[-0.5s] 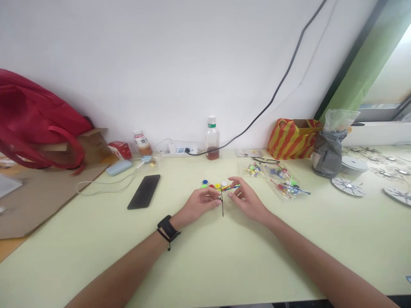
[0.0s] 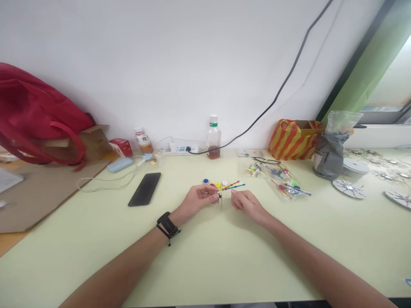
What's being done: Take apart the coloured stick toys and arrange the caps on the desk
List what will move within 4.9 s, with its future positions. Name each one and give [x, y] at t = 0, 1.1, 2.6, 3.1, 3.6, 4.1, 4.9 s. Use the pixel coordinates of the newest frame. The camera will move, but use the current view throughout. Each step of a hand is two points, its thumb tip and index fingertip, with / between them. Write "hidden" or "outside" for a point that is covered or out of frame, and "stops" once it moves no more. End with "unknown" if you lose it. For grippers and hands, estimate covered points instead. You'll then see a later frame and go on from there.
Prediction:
right hand: [230, 192]/[237, 209] [234, 188]/[239, 206] [225, 203]/[221, 190] [226, 203]/[239, 212] [223, 211]/[219, 204] [228, 194]/[238, 215] [227, 200]/[223, 187]

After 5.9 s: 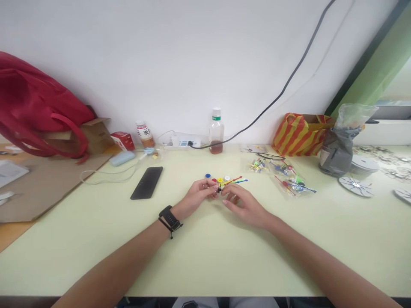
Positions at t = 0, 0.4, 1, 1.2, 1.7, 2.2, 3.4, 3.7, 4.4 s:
right hand: [224, 202]/[221, 197] [226, 197]/[227, 206] [224, 201]/[220, 196] [227, 197]/[226, 177] [224, 201]/[223, 202] [229, 188]/[229, 178] [229, 191]/[237, 209] [224, 198]/[222, 199] [225, 200]/[232, 213]

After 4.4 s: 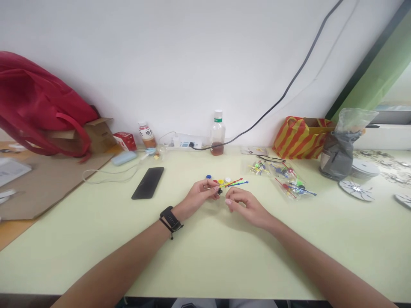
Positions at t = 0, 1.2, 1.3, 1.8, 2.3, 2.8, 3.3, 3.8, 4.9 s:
right hand: [226, 201]/[233, 215] [226, 201]/[223, 198] [227, 198]/[224, 189] [226, 201]/[230, 208] [229, 198]/[225, 186] [226, 206]/[223, 203] [228, 204]/[222, 185] [225, 205]/[223, 202] [227, 203]/[223, 192]

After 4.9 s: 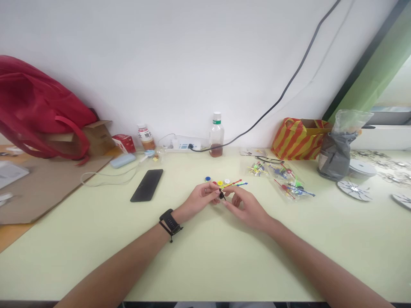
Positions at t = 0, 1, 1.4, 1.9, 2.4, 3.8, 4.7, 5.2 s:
black stick toy with black cap: [222, 195] [264, 182] [267, 185] stops
white plastic stick: hidden hidden hidden [221, 200] [222, 198] [220, 205] [245, 228] [249, 226]
bunch of coloured sticks: [236, 184] [236, 184] [233, 185] [232, 195] [231, 194] [224, 206] [211, 200] [210, 185]
left hand: [223, 192]/[221, 193] [210, 187]/[212, 185] [218, 198]/[220, 194] [224, 207]/[224, 197] [220, 201]/[219, 201] [218, 196]/[225, 187] [215, 199]/[218, 184] [214, 193]/[207, 199]
right hand: [226, 204]/[223, 193] [265, 184]/[264, 182] [242, 192]/[235, 185] [233, 200]/[230, 203] [234, 198]/[232, 202] [229, 203]/[227, 208] [240, 214]/[235, 211] [246, 228]/[241, 221]

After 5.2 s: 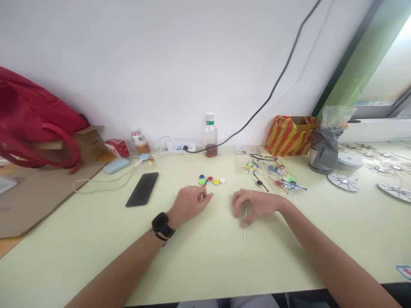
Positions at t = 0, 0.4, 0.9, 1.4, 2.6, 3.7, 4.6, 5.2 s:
white plastic stick: [245, 224] [239, 203] [233, 182] [235, 185] hidden [227, 183] [222, 196] [221, 199]
white round cap: [222, 180] [222, 180] [222, 180] [222, 180] [222, 180] [213, 192] [217, 198] [218, 198]
bunch of coloured sticks: [205, 186] [193, 178] [193, 174] stops
left hand: [210, 194]/[203, 200] [204, 191]/[201, 187] [211, 197]/[215, 193] [211, 198]/[215, 193] [218, 206]/[220, 192] [218, 198]/[218, 191] [219, 202]/[218, 201] [219, 200]/[219, 193]
right hand: [242, 226]/[237, 220] [235, 202]/[236, 204] [235, 185]/[234, 188] [234, 182]/[237, 184] [236, 201]/[234, 201] [228, 184]/[224, 189] [224, 196]/[222, 190] [227, 190]/[225, 184]

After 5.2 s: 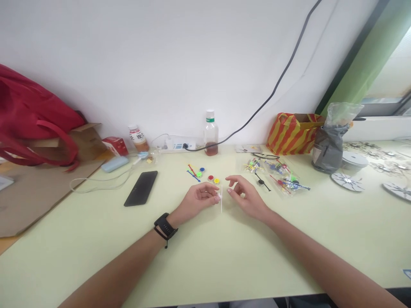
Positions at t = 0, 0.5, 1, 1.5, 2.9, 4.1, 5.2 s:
white plastic stick: [222, 198] [219, 193] [222, 199] [252, 163] hidden [254, 181] [254, 181]
white round cap: [218, 198] [217, 193] [220, 195] [254, 167] hidden [254, 181] [254, 181]
bunch of coloured sticks: [193, 173] [193, 173] [193, 173] [193, 173] [191, 181] [192, 176] [198, 180]
left hand: [220, 199]/[220, 192] [218, 195]/[217, 190] [221, 201]/[219, 196] [205, 185]/[206, 178] [190, 183]/[189, 185] [188, 180]/[190, 181] [194, 186]/[194, 187]
right hand: [228, 190]/[226, 183] [228, 189]/[239, 208] [221, 199]/[222, 199] [256, 170]/[254, 174] [238, 192]/[239, 194] [226, 196]/[223, 184] [227, 198]/[223, 184]

